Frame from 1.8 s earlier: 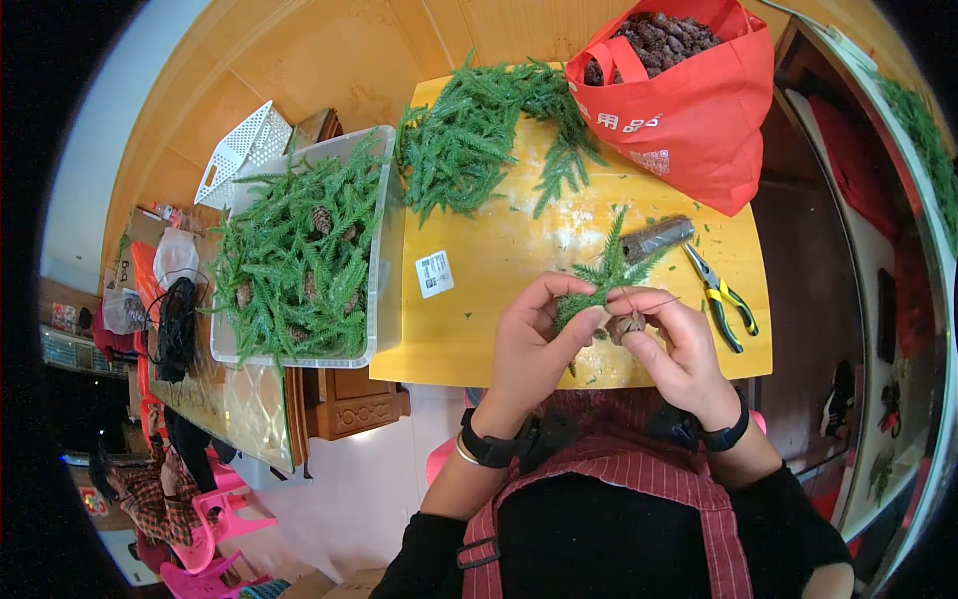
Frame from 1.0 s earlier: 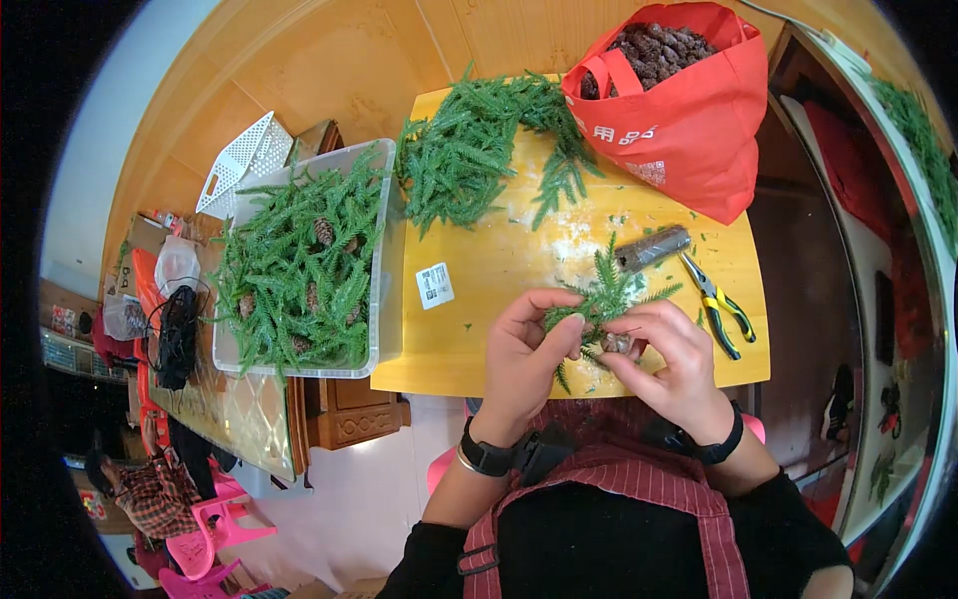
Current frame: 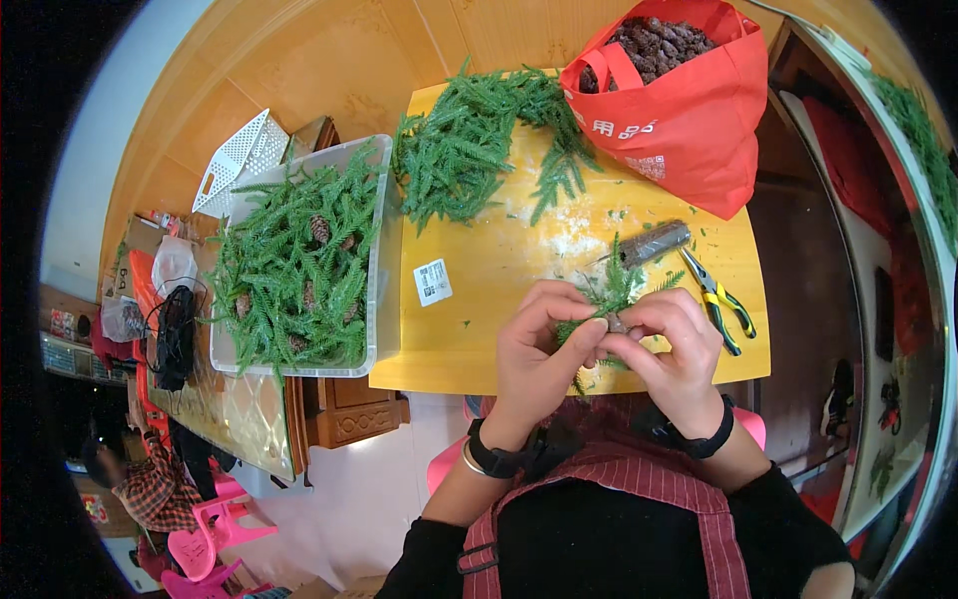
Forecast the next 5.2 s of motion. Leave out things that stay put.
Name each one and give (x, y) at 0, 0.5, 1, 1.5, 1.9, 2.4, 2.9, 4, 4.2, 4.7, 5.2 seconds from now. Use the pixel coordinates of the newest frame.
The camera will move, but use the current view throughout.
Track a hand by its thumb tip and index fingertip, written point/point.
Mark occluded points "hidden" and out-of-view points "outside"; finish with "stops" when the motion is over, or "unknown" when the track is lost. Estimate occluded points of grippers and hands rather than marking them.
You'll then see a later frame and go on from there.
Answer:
green artificial pine sprig with pine cone: (611, 311) (602, 308) (599, 309) (597, 304) (601, 307) (600, 316) (615, 349) (612, 322) (601, 330) (602, 391) (605, 428)
yellow and black needle-nose pliers: (711, 292) (711, 292) (711, 292) (711, 292) (711, 292) (711, 292) (711, 292) (711, 292) (707, 291) (719, 290) (701, 368)
left hand: (599, 327)/(591, 314) (592, 330)/(583, 311) (582, 322)/(571, 301) (582, 321)/(581, 314) (599, 339)/(583, 318) (590, 345)/(576, 334) (612, 372)/(601, 362) (620, 351)/(608, 341) (603, 354)/(588, 341) (577, 396)/(572, 362) (579, 426)/(593, 398)
right hand: (607, 340)/(631, 321) (610, 341)/(622, 318) (611, 337)/(621, 314) (609, 333)/(619, 311) (614, 334)/(625, 311) (615, 352)/(627, 273) (637, 368)/(618, 328) (638, 340)/(646, 324) (695, 320)/(708, 273) (741, 320)/(741, 294) (730, 406)/(747, 379)

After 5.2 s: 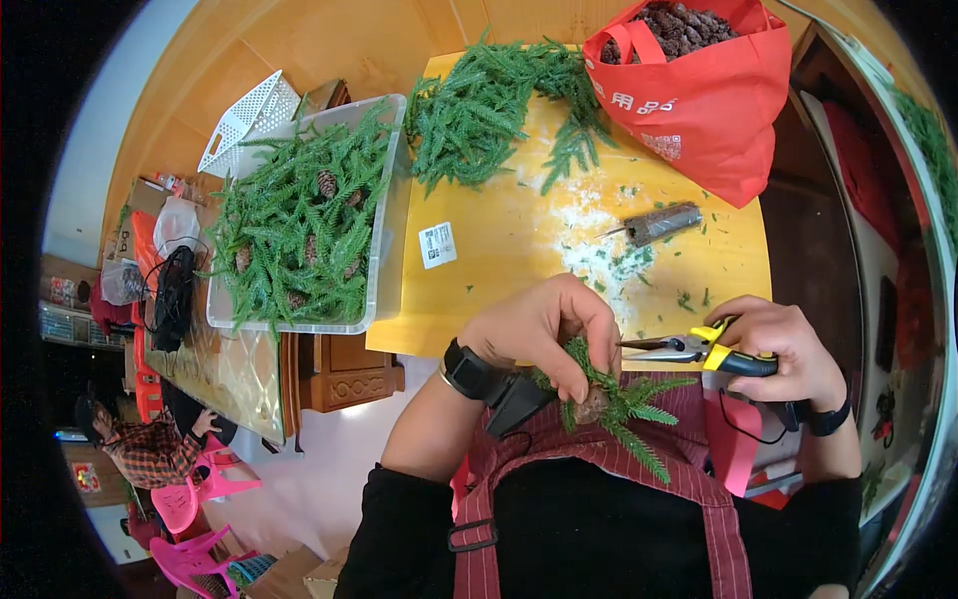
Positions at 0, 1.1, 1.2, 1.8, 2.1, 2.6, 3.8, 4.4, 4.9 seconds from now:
green artificial pine sprig with pine cone: (606, 401) (609, 275) (604, 262) (616, 317) (613, 344) (616, 378) (616, 349) (620, 382) (615, 368)
yellow and black needle-nose pliers: (707, 349) (703, 318) (701, 316) (710, 327) (705, 333) (700, 344) (708, 321) (706, 337) (704, 335)
left hand: (580, 397)/(596, 369) (619, 339)/(610, 317) (616, 324)/(608, 304) (605, 351)/(603, 324) (600, 374)/(602, 336) (591, 391)/(595, 350) (601, 370)/(598, 325) (598, 387)/(600, 343) (596, 376)/(593, 335)
right hand: (733, 391)/(751, 366) (716, 357)/(740, 353) (713, 359)/(737, 354) (738, 379)/(755, 358) (732, 382)/(746, 358) (721, 389)/(737, 366) (727, 371)/(740, 354) (728, 381)/(746, 356) (719, 371)/(736, 357)

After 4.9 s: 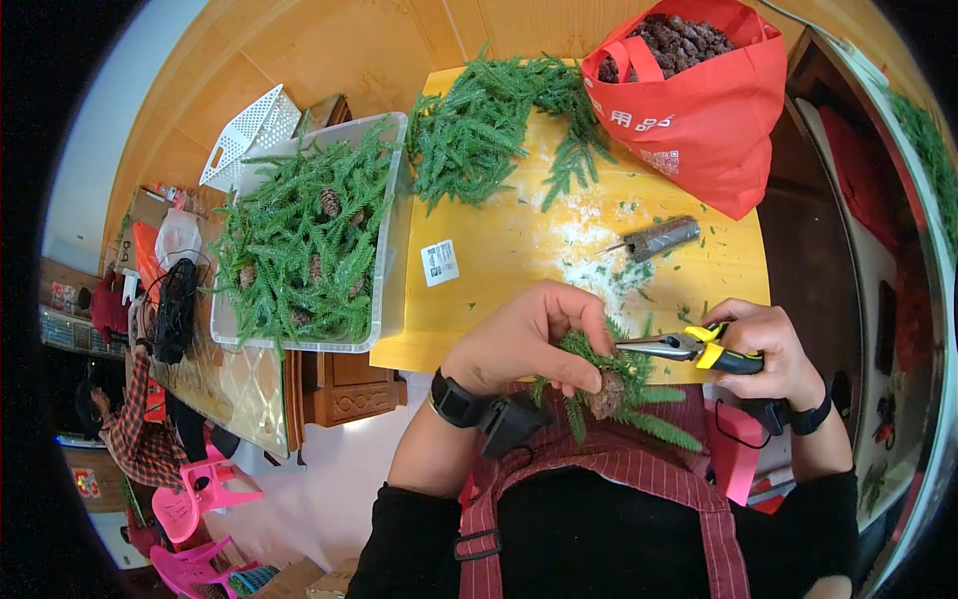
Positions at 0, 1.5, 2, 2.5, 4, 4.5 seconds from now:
green artificial pine sprig with pine cone: (615, 383) (613, 316) (617, 334) (623, 329) (621, 416) (605, 318)
yellow and black needle-nose pliers: (702, 349) (698, 326) (722, 307) (693, 289) (697, 355) (700, 324)
left hand: (597, 392)/(594, 351) (605, 334)/(596, 318) (604, 356)/(597, 302) (619, 356)/(623, 320) (602, 420)/(644, 385) (608, 340)/(609, 314)
right hand: (717, 383)/(734, 368) (716, 370)/(741, 363) (739, 354)/(738, 353) (701, 351)/(670, 318) (715, 389)/(729, 370) (723, 367)/(745, 357)

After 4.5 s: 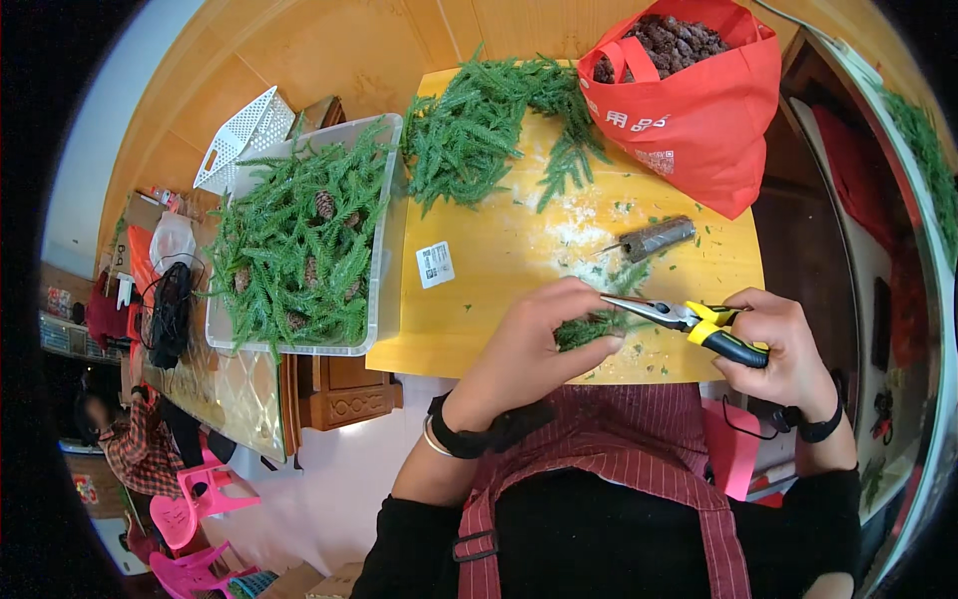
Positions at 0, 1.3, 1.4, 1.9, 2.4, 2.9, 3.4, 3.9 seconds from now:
green artificial pine sprig with pine cone: (603, 319) (611, 409) (613, 408) (609, 325) (591, 269) (603, 330) (628, 355) (628, 361)
yellow and black needle-nose pliers: (698, 323) (695, 346) (696, 345) (695, 323) (689, 329) (695, 323) (687, 335) (689, 340)
left hand: (606, 341)/(607, 315) (610, 374)/(625, 386) (613, 374)/(629, 385) (608, 334)/(627, 322) (599, 314)/(602, 295) (615, 333)/(631, 314) (627, 356)/(648, 345) (632, 361)/(653, 351)
right hand: (721, 366)/(744, 356) (718, 389)/(723, 371) (717, 384)/(728, 370) (714, 371)/(728, 358) (703, 377)/(707, 365) (715, 374)/(714, 361) (715, 374)/(693, 363) (711, 376)/(706, 381)

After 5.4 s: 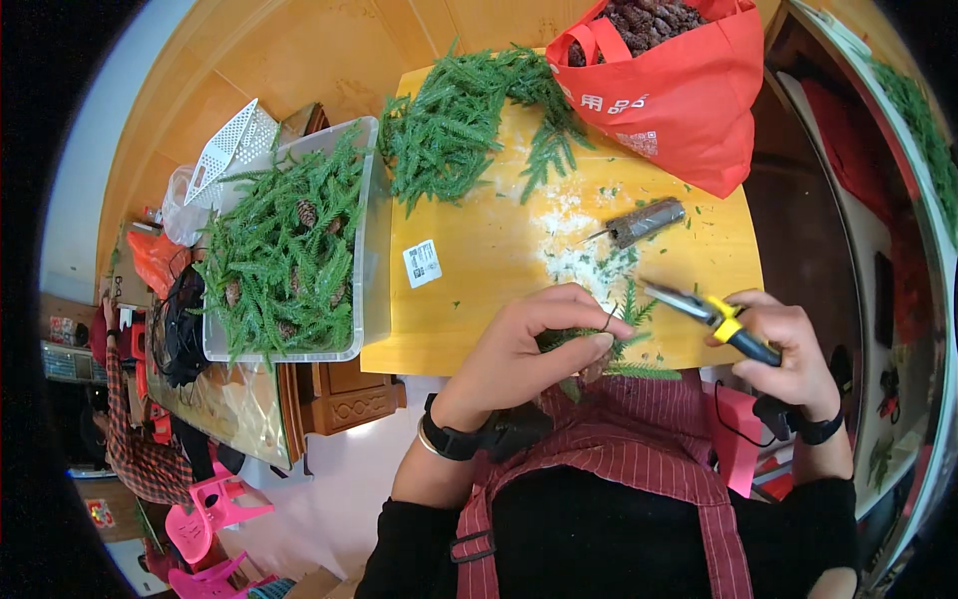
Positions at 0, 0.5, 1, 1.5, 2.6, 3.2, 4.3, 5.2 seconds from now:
green artificial pine sprig with pine cone: (608, 344) (601, 345) (600, 336) (599, 334) (612, 319) (611, 328) (583, 299) (596, 308)
yellow and black needle-nose pliers: (720, 320) (704, 337) (701, 341) (698, 344) (712, 360) (710, 381) (705, 324) (703, 329)
left hand: (603, 349)/(629, 334) (604, 358)/(627, 334) (605, 358)/(613, 329) (603, 369)/(601, 339) (604, 364)/(610, 338) (603, 396)/(606, 357) (584, 333)/(580, 309) (595, 345)/(593, 328)
right hand: (741, 367)/(737, 347) (724, 384)/(723, 370) (717, 385)/(720, 371) (719, 388)/(717, 376) (741, 395)/(729, 390) (755, 397)/(742, 426) (717, 372)/(732, 345) (723, 366)/(739, 347)

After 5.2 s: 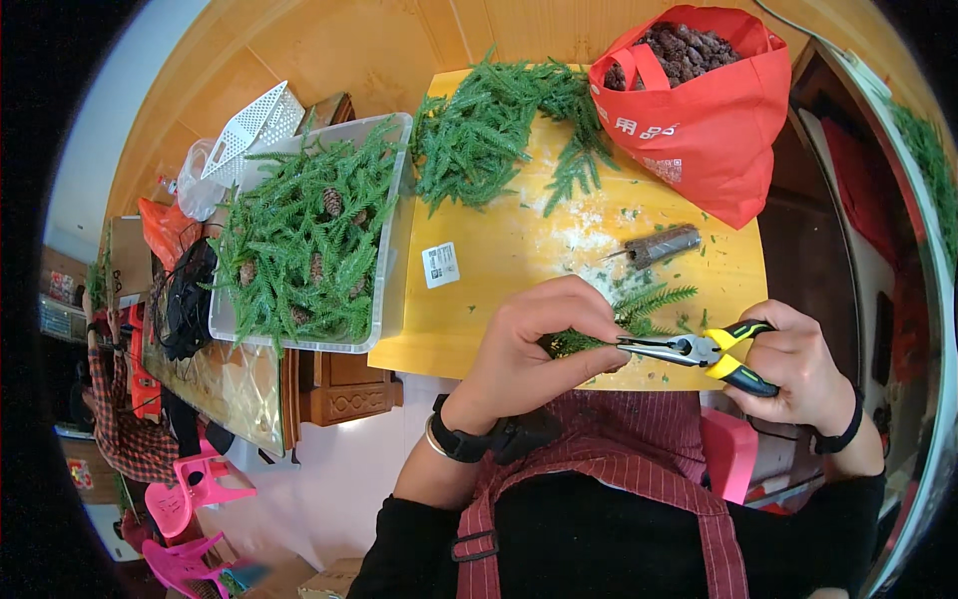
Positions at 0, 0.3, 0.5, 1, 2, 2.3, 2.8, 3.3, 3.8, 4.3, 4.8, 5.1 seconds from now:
green artificial pine sprig with pine cone: (620, 323) (620, 327) (619, 337) (624, 354) (622, 349) (620, 348) (617, 337) (620, 343) (622, 354) (624, 361) (619, 352) (611, 351)
yellow and black needle-nose pliers: (714, 352) (714, 350) (716, 345) (716, 354) (720, 351) (716, 348) (718, 350) (718, 343) (711, 358) (710, 359) (719, 347) (732, 334)
left hand: (615, 359)/(616, 342) (617, 359)/(614, 341) (619, 367)/(618, 348) (621, 374)/(620, 359) (626, 378)/(624, 353) (627, 378)/(624, 346) (626, 373)/(628, 345) (623, 365)/(619, 336) (621, 379)/(615, 350) (624, 374)/(621, 352) (636, 362)/(625, 355) (642, 356)/(628, 342)
right hand: (729, 388)/(746, 372) (730, 390)/(747, 373) (731, 388)/(743, 366) (735, 391)/(751, 369) (733, 398)/(745, 367) (732, 395)/(741, 365) (729, 396)/(751, 370) (730, 405)/(746, 375) (729, 419)/(722, 389) (728, 416)/(726, 393) (736, 394)/(760, 377) (742, 406)/(741, 363)

